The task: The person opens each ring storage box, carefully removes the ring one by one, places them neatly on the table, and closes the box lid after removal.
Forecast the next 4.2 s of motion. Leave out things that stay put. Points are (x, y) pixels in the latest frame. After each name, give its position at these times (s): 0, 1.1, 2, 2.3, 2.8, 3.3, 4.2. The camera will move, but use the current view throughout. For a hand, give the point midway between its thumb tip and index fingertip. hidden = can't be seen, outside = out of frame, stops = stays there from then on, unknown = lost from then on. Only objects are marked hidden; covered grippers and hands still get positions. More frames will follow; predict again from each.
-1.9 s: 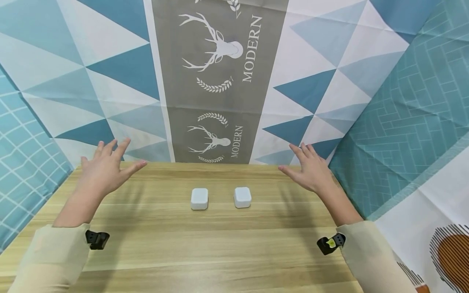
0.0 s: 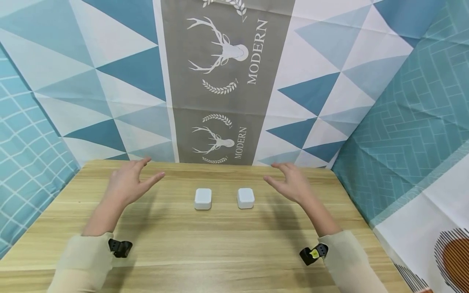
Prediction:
left hand: (150, 166) (155, 174) (159, 177) (161, 179) (163, 180) (168, 182) (175, 186)
right hand: (265, 172) (254, 179) (247, 182) (242, 184) (234, 188) (230, 189) (223, 194)

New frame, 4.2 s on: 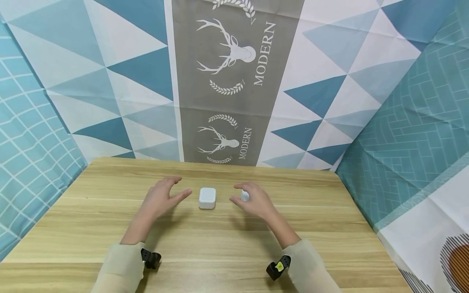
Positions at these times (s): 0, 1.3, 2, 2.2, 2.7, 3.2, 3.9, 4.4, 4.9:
left hand: (180, 185) (184, 189) (187, 192) (189, 193) (193, 197) (194, 200) stops
right hand: (228, 194) (223, 197) (218, 199) (216, 200) (214, 199) (212, 200) (210, 198) stops

